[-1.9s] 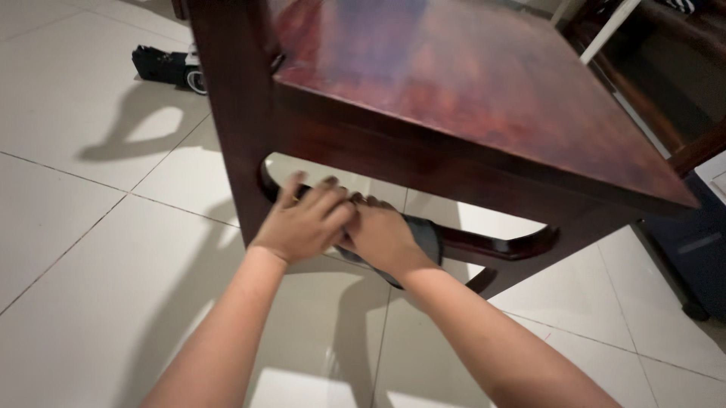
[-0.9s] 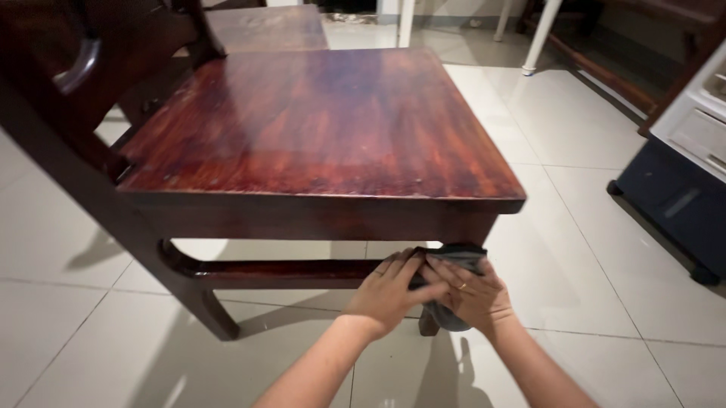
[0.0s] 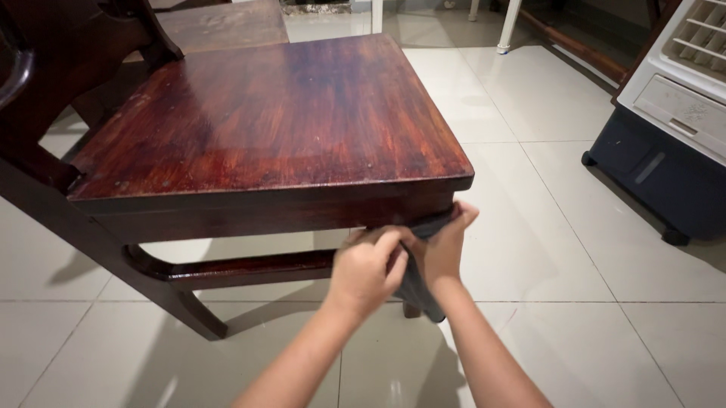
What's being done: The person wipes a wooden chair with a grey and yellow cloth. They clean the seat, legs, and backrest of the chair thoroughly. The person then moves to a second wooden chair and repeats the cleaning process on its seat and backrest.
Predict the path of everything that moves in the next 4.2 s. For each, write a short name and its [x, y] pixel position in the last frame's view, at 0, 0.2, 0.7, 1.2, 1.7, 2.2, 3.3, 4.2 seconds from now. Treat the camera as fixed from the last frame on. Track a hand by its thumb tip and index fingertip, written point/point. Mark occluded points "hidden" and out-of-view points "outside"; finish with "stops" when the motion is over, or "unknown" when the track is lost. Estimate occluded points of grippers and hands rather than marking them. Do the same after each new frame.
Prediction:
grey and yellow cloth: [417, 266] [417, 280] [420, 248] [423, 217] [420, 257] [422, 277] [422, 286] [426, 262]
left hand: [402, 254]/[404, 242] [396, 249]/[405, 237] [416, 254]/[396, 230] [415, 248]/[416, 203] [400, 293]/[415, 261] [402, 295]/[424, 272] [412, 318]/[435, 287] [406, 286]/[432, 239]
right hand: [397, 228]/[449, 208] [393, 225]/[453, 189] [434, 206]/[441, 192] [455, 200]/[459, 174] [437, 256]/[444, 240] [403, 297]/[431, 275] [414, 297]/[435, 296] [423, 251]/[419, 221]

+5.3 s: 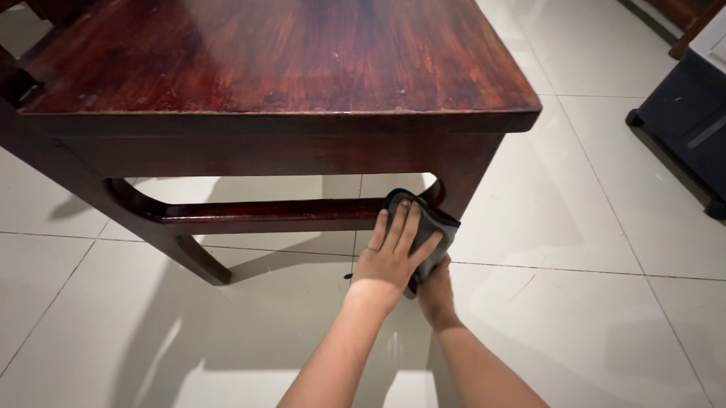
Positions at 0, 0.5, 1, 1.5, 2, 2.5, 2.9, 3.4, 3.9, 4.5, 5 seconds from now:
grey and yellow cloth: [429, 230] [442, 232] [469, 182] [460, 158] [399, 127] [229, 139] [192, 175] [199, 221] [213, 218] [272, 259] [270, 249]
left hand: [408, 267]/[440, 229] [414, 261]/[443, 228] [439, 180]/[439, 179] [391, 167]/[413, 164] [317, 153]/[296, 139] [146, 158]/[91, 155] [117, 180]/[117, 158] [108, 230]/[154, 217] [154, 232]/[192, 236] [161, 233]/[194, 238] [147, 228]/[183, 229]
right hand: [410, 266]/[434, 247] [415, 263]/[441, 257] [448, 179]/[481, 154] [419, 171]/[496, 145] [388, 134]/[417, 84] [258, 163]/[221, 111] [144, 187]/[50, 156] [150, 230]/[143, 222] [221, 238]/[219, 229] [236, 276]/[231, 267] [249, 274]/[235, 269]

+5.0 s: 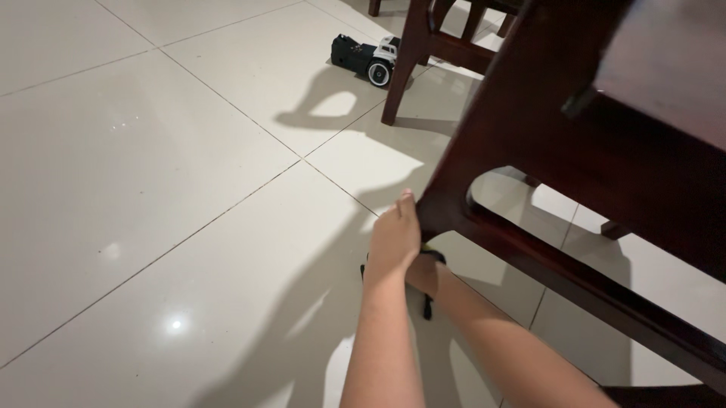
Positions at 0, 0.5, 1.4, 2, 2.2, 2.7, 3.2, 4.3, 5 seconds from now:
grey and yellow cloth: [424, 256] [457, 201] [578, 291] [688, 354] [688, 366] [699, 407] [656, 403] outside outside
left hand: [404, 192]/[411, 206] [422, 200]/[414, 191] [541, 287]/[570, 243] [642, 345]/[699, 321] [670, 359]/[725, 339] outside outside [694, 341]/outside [665, 268]/outside
right hand: [391, 267]/[381, 254] [457, 230]/[422, 204] [614, 319]/[597, 275] [685, 379]/[696, 359] [634, 376]/[678, 364] [614, 390]/[693, 405] [599, 392]/outside outside outside

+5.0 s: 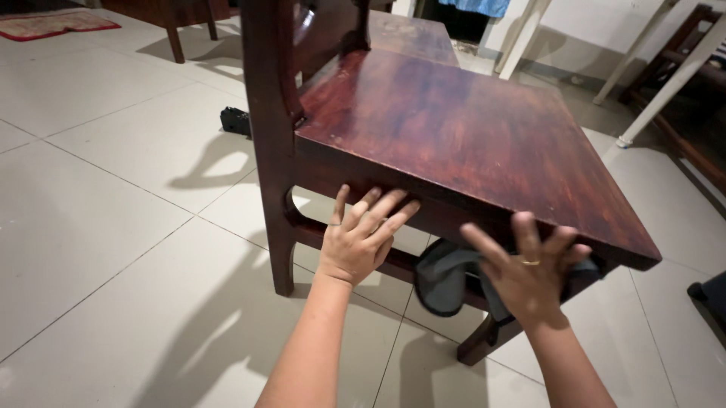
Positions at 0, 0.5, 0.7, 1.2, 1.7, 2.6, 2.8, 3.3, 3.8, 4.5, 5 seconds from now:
grey and yellow cloth: [465, 277] [424, 251] [416, 208] [428, 223] [554, 235] [555, 218] [556, 187] [588, 104] outside hidden hidden
glossy red-brown wooden chair: [437, 142] [437, 142] [437, 142] [462, 133] [506, 160] [526, 132] stops
left hand: [387, 225]/[411, 205] [314, 132]/[278, 127] [309, 131]/[290, 129] [330, 143]/[298, 149] [457, 209]/[405, 193] [569, 235]/[542, 185] [565, 156]/[563, 129] outside outside unknown
right hand: [482, 246]/[468, 223] [444, 204]/[408, 196] [451, 170]/[435, 150] [455, 190]/[443, 171] [570, 196]/[574, 182] [544, 214]/[610, 197] [535, 205]/[607, 179] [550, 177]/[563, 161] outside unknown

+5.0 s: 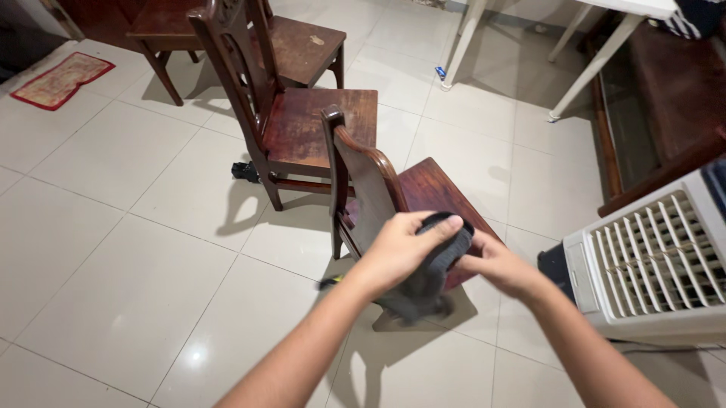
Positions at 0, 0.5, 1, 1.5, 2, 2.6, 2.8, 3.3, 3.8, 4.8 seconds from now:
grey and yellow cloth: [422, 272] [441, 273] [408, 244] [406, 280] [400, 276] [420, 298] [423, 293] [401, 266] [432, 268] [404, 209]
left hand: [455, 218]/[456, 238] [428, 219]/[429, 226] [398, 227]/[399, 214] [396, 238]/[398, 224] [385, 241]/[391, 208] [413, 241]/[422, 223] [419, 239]/[417, 231] [408, 225]/[415, 216] [389, 214]/[408, 208] [351, 165]/[366, 149]
right hand: [450, 261]/[439, 243] [477, 240]/[482, 231] [404, 243]/[414, 243] [400, 216]/[419, 225] [406, 181]/[419, 179] [409, 270]/[414, 263] [410, 277]/[408, 277] [417, 247]/[425, 238] [405, 241]/[419, 221] [362, 177]/[369, 164]

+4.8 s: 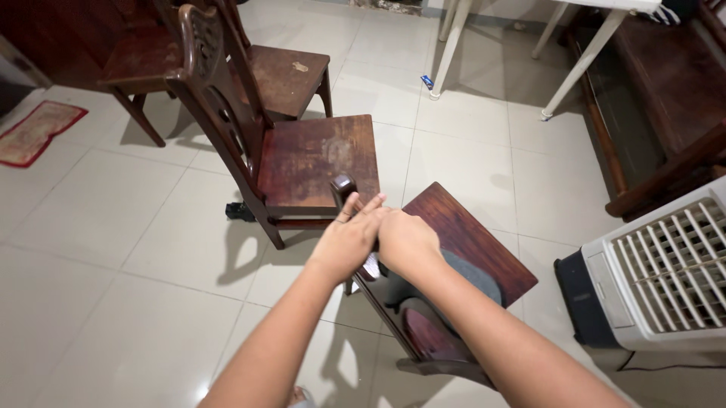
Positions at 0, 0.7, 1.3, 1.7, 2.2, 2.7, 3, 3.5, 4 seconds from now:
grey and yellow cloth: [442, 281] [439, 265] [427, 258] [396, 219] [389, 218] [372, 217] [385, 222] [380, 202] [391, 218]
left hand: [371, 232]/[385, 211] [360, 216]/[383, 193] [350, 204]/[372, 185] [323, 169]/[343, 145] [319, 193]/[322, 165] [321, 189]/[327, 157] [341, 188]/[348, 177] [369, 202]/[368, 174] [361, 223]/[353, 184]
right hand: [388, 247]/[392, 229] [375, 225]/[387, 213] [363, 215]/[376, 207] [349, 189]/[370, 153] [334, 193]/[336, 187] [326, 163]/[337, 162] [343, 194]/[355, 172] [370, 246]/[384, 213] [382, 263]/[380, 232]

